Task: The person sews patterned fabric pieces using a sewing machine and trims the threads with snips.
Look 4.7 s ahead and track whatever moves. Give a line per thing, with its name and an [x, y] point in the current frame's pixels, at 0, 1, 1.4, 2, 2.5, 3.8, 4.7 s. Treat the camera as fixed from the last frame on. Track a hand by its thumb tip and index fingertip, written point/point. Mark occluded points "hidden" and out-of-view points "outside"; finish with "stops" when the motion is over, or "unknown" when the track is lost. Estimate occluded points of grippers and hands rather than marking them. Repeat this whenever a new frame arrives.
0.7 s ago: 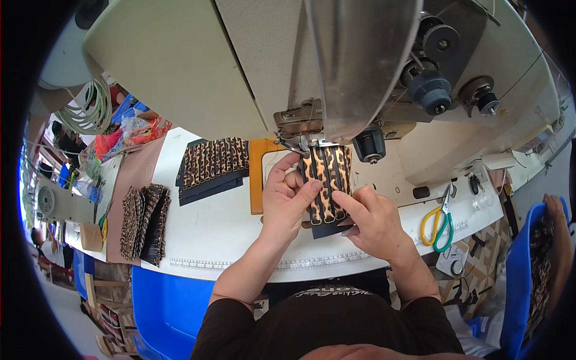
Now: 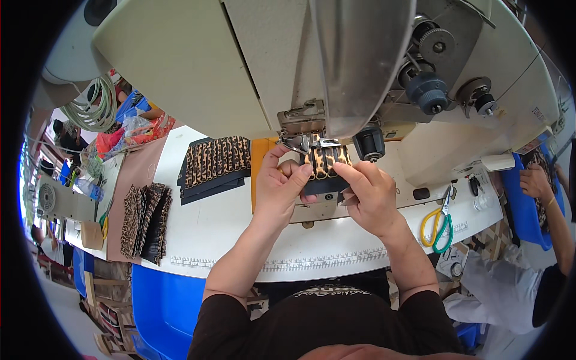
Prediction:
leopard-print fabric panel with black stripes: [326, 166] [313, 150] [273, 145] [266, 146] [283, 181] [255, 151] [145, 173]
left hand: [309, 164]/[293, 146] [294, 139]/[297, 138] [288, 150]/[287, 156] [256, 140]/[279, 146] [288, 197]/[282, 179] [277, 139]/[280, 133] [154, 177]/[156, 173]
right hand: [347, 188]/[340, 166] [355, 161]/[363, 148] [341, 172]/[328, 153] [346, 166]/[337, 144] [322, 176]/[326, 165] [319, 194]/[318, 190] [336, 211]/[336, 207]

